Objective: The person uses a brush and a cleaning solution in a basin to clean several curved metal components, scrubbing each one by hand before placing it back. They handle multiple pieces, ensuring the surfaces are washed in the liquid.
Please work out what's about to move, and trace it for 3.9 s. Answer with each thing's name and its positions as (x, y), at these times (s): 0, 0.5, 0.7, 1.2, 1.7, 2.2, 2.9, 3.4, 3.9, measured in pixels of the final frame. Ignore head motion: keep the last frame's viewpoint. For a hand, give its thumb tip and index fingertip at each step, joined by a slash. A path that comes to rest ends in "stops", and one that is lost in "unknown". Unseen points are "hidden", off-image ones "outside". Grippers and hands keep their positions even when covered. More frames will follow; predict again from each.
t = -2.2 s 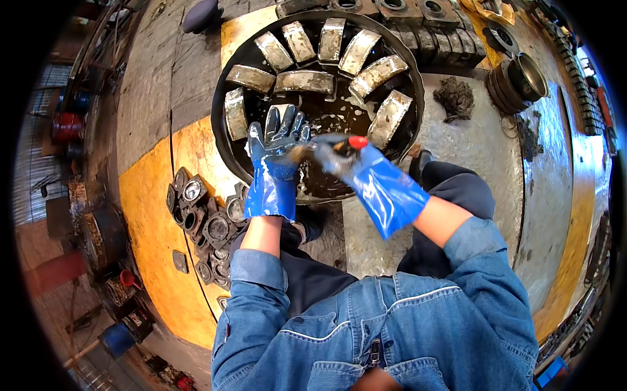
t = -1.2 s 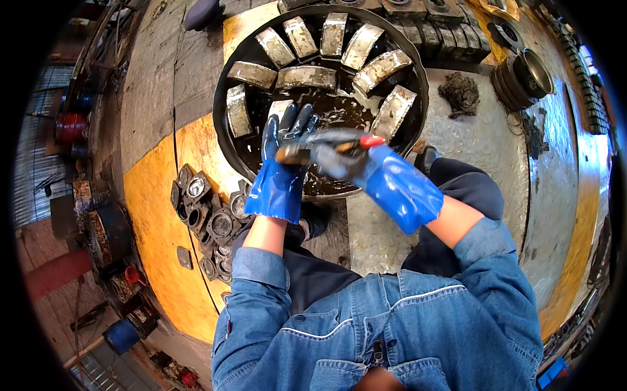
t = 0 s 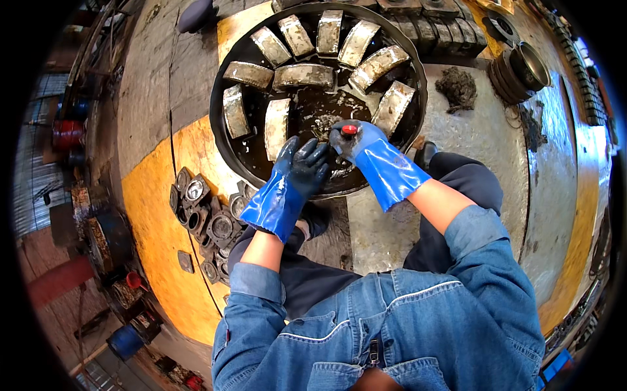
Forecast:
paintbrush with red-tipped black handle: (345, 135) (340, 124) (310, 163) (331, 134) (315, 167) (337, 130) (339, 119) (305, 146) (323, 128)
left hand: (295, 138)/(319, 140) (302, 147)/(309, 141) (303, 167)/(307, 157) (322, 163)/(317, 154) (318, 167)/(320, 154) (330, 166)/(318, 144) (329, 175)/(332, 162) (329, 174)/(326, 165) (327, 166)/(326, 159)
right hand: (335, 136)/(335, 136) (316, 136)/(313, 135) (311, 173)/(302, 167) (327, 138)/(328, 133) (310, 175)/(303, 173) (335, 123)/(332, 125) (348, 102)/(337, 112) (297, 136)/(295, 137) (313, 135)/(316, 142)

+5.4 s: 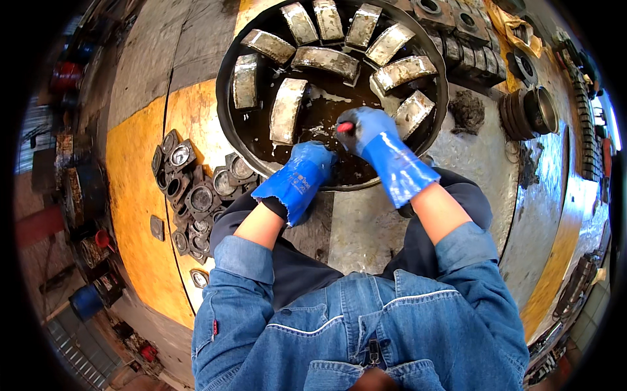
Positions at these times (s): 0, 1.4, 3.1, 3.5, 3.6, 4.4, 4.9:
paintbrush with red-tipped black handle: (344, 134) (356, 126) (344, 100) (333, 123) (335, 117) (342, 128) (343, 132)
left hand: (332, 175)/(329, 164) (339, 143)/(338, 131) (282, 111)/(323, 99) (275, 109)/(317, 98) (262, 107)/(308, 96) (263, 106)/(300, 92) (337, 154)/(338, 140)
right hand: (345, 133)/(348, 122) (353, 126)/(346, 123) (360, 95)/(347, 92) (326, 125)/(320, 123) (334, 118)/(334, 115) (340, 127)/(341, 129) (336, 139)/(340, 136)

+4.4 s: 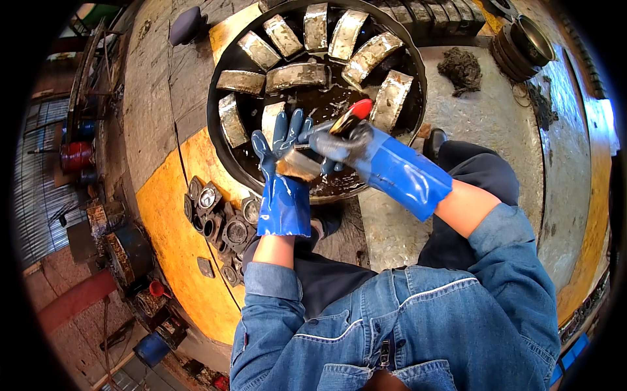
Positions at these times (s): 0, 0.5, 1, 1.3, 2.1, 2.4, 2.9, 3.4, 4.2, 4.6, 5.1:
paintbrush with red-tipped black handle: (325, 137) (330, 140) (331, 152) (297, 144) (307, 134) (320, 134) (311, 141) (320, 141) (315, 141) (321, 127) (313, 127)
left hand: (248, 141)/(281, 115) (334, 161)/(331, 147) (339, 171)/(328, 162) (321, 148)/(322, 141) (322, 148)/(313, 148) (342, 149)/(340, 128) (328, 146)/(328, 135) (330, 152)/(322, 154) (329, 147)/(319, 144) (338, 138)/(327, 136) (332, 134)/(330, 134)
right hand: (322, 137)/(325, 138) (324, 149)/(329, 144) (339, 147)/(332, 126) (356, 117)/(348, 107) (358, 133)/(357, 119) (352, 134)/(349, 125) (346, 122)/(338, 93) (348, 137)/(341, 114) (330, 144)/(323, 143) (333, 153)/(327, 151) (355, 141)/(346, 134)

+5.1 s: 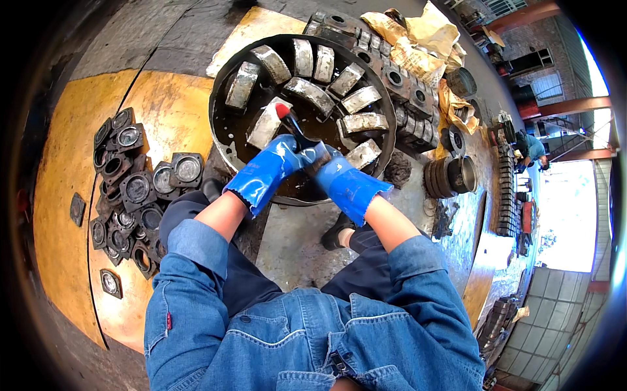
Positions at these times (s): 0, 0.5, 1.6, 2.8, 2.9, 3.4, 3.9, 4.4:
paintbrush with red-tipped black handle: (302, 138) (306, 143) (288, 147) (303, 127) (305, 125) (296, 132) (319, 158) (305, 145)
left hand: (315, 152)/(306, 152) (318, 154)/(306, 150) (300, 160)/(285, 160) (322, 136)/(317, 133) (326, 135)/(322, 131) (317, 140)/(310, 138) (330, 172)/(337, 157) (325, 155)/(318, 149)
right hand: (308, 170)/(304, 162) (315, 170)/(314, 154) (327, 143)/(332, 122) (341, 140)/(334, 124) (350, 135)/(340, 120) (360, 117)/(340, 114) (361, 119)/(340, 109) (360, 117)/(335, 107)

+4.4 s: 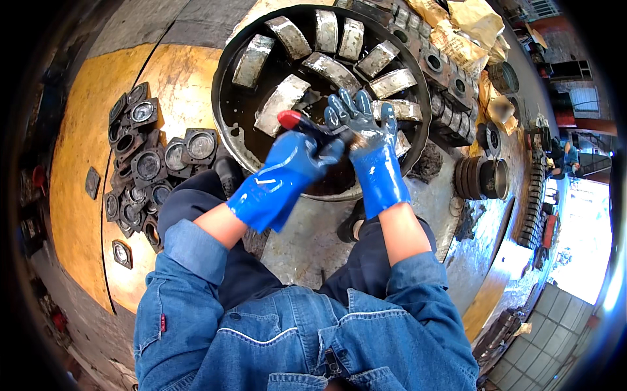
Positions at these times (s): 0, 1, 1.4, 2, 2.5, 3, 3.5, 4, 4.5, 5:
paintbrush with red-tipped black handle: (321, 133) (314, 117) (308, 108) (306, 135) (319, 122) (303, 115) (307, 125) (313, 115) (305, 131) (327, 136)
left hand: (342, 147)/(337, 138) (323, 132)/(302, 134) (318, 123)/(301, 126) (307, 154)/(296, 151) (342, 129)/(338, 141) (310, 132)/(297, 129) (311, 142)/(299, 138) (331, 125)/(316, 128) (307, 149)/(293, 146) (349, 148)/(344, 141)
right hand: (390, 104)/(362, 89) (338, 118)/(331, 116) (333, 124)/(328, 113) (363, 113)/(345, 113) (360, 114)/(337, 101) (361, 115)/(332, 120) (374, 115)/(347, 116) (338, 127)/(313, 128) (363, 114)/(343, 120) (372, 114)/(349, 107)

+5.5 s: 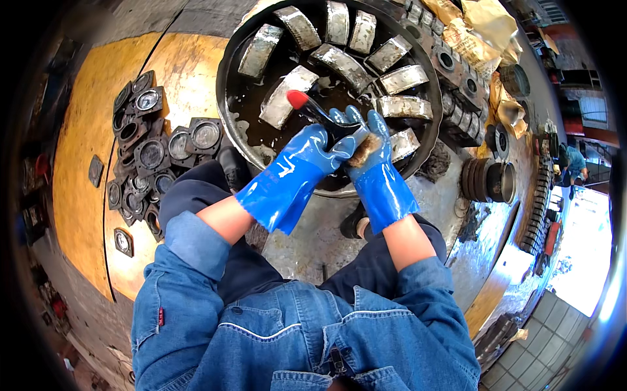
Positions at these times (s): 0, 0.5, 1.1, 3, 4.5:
paintbrush with red-tipped black handle: (335, 126) (335, 124) (320, 120) (312, 140) (280, 106)
left hand: (349, 139)/(341, 131) (337, 139)/(322, 133) (331, 139)/(315, 137) (304, 166)/(292, 154) (283, 132)/(268, 126)
right hand: (372, 112)/(348, 108) (364, 118)/(336, 123) (354, 121)/(350, 109) (362, 101)/(354, 89) (451, 164)/(446, 153)

